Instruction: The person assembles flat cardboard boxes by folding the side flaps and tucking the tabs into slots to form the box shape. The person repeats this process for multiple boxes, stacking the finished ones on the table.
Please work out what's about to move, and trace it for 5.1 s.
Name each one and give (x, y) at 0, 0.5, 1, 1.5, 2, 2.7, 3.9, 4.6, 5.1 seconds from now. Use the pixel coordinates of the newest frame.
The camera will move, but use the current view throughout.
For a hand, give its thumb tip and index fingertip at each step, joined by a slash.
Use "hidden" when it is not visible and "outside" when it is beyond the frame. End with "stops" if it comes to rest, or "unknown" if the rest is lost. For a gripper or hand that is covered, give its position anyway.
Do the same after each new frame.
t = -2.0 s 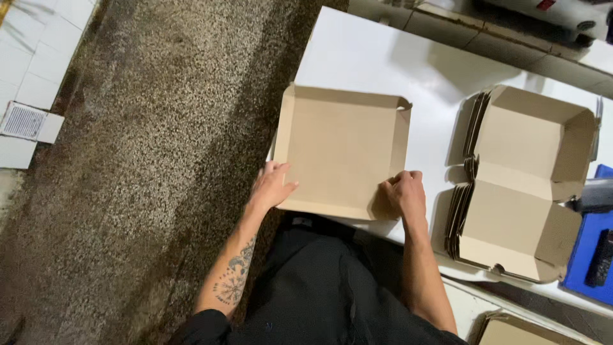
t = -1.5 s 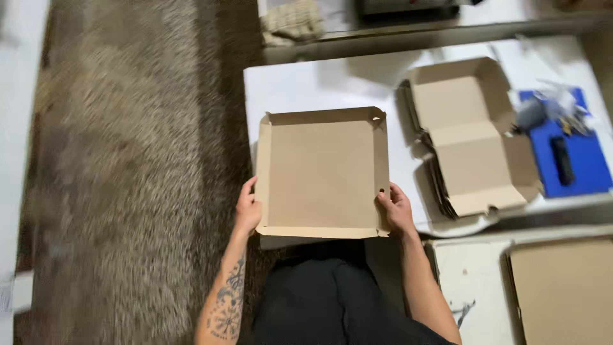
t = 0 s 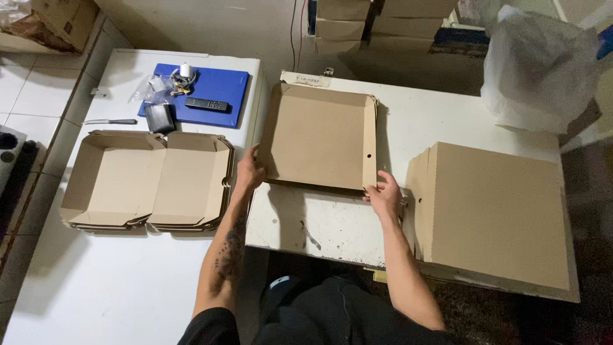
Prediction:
brown cardboard box lid: (496, 213) (496, 213) (496, 213) (512, 215) (502, 212) (510, 198) (107, 329) (53, 307) (10, 316)
left hand: (261, 168)/(259, 144) (264, 164)/(264, 159) (367, 208)/(368, 203) (435, 206)/(430, 206) (447, 201)/(433, 205) (438, 198)/(426, 194) outside outside outside
right hand: (371, 188)/(382, 173) (354, 211)/(355, 205) (433, 274)/(432, 267) (591, 292)/(607, 289) (578, 263)/(558, 263) (596, 257)/(582, 256) (161, 275)/(163, 272) (104, 248)/(108, 248) (82, 259)/(66, 256)

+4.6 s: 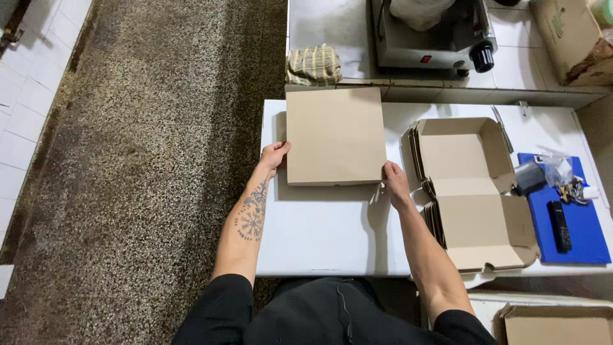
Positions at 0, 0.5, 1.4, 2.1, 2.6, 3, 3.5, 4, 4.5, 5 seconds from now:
brown cardboard box lid: (335, 136) (342, 120) (342, 219) (334, 221) (337, 217) (338, 218) stops
left hand: (294, 141)/(288, 143) (294, 139)/(285, 130) (284, 206)/(286, 192) (291, 224)/(290, 206) (362, 256)/(364, 231) (360, 259)/(364, 231) (359, 259)/(364, 231) stops
right hand: (388, 163)/(384, 163) (387, 158)/(387, 144) (395, 228)/(398, 212) (392, 242)/(396, 228) (392, 261)/(392, 255) (390, 259)/(390, 252) (396, 267)/(394, 241) (384, 177)/(383, 170) (379, 172)/(379, 173) (380, 171)/(375, 170)

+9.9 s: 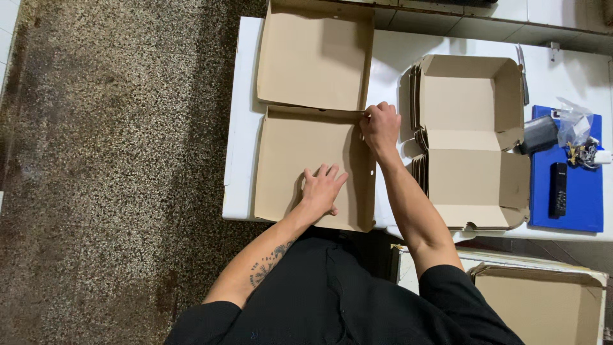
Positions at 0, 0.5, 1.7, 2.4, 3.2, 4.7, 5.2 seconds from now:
left hand: (334, 213)/(344, 179) (333, 213)/(343, 178) (333, 214)/(342, 181) (333, 215)/(343, 180) (337, 211)/(341, 182) (262, 110)/(265, 107) (262, 116)/(266, 109)
right hand: (363, 119)/(367, 116) (364, 122)/(368, 120) (367, 122)/(367, 117) (367, 129)/(366, 122) (377, 136)/(383, 127) (321, 163)/(324, 161) (322, 163)/(324, 162)

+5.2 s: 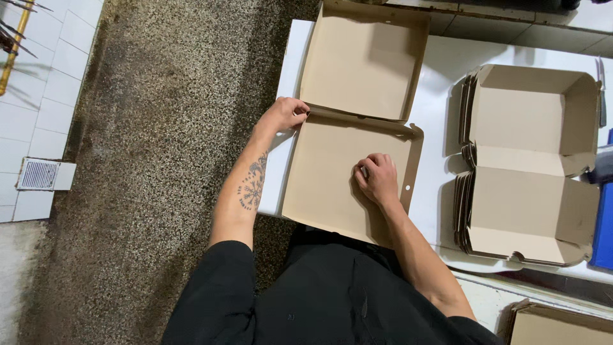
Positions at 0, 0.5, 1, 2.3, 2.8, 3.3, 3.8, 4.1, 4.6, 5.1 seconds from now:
left hand: (304, 116)/(308, 110) (305, 107)/(308, 105) (277, 177)/(282, 172) (283, 216)/(280, 209) (285, 220)/(282, 208) (281, 218)/(279, 209) (284, 221)/(283, 208) (275, 219)/(278, 209) (273, 212)/(279, 194) (282, 212)/(281, 190)
right hand: (359, 169)/(361, 168) (359, 169)/(362, 168) (358, 171)/(360, 169) (355, 169)/(358, 168) (355, 169)/(358, 168) (355, 168)/(357, 167) (354, 168)/(357, 167) (355, 168)/(357, 167) (375, 169)/(371, 164) (398, 222)/(403, 214)

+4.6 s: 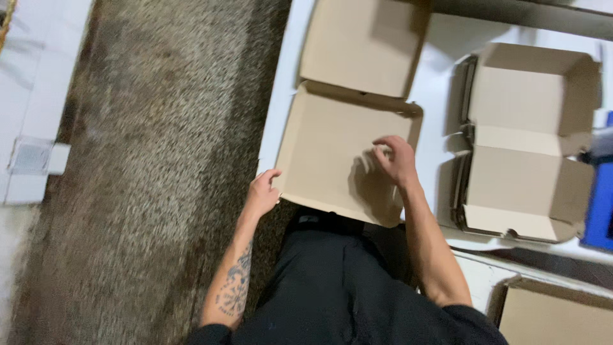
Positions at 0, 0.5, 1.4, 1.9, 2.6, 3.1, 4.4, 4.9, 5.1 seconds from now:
brown cardboard box lid: (349, 153) (348, 157) (493, 253) outside outside stops
brown cardboard box tray: (366, 42) (366, 42) (366, 42) (366, 42) (366, 42) (366, 42) (364, 71) (365, 86) (364, 85)
left hand: (273, 191)/(279, 173) (282, 191)/(281, 170) (404, 208)/(433, 191) (550, 301)/(585, 304) (530, 286)/(523, 283) (543, 310)/(556, 304) (359, 130)/(362, 123) (377, 150)/(382, 147) (379, 150)/(383, 149)
right hand: (376, 148)/(372, 143) (397, 202)/(402, 195) outside outside outside outside (395, 173)/(401, 165) (397, 151)/(408, 145) (396, 153)/(407, 144)

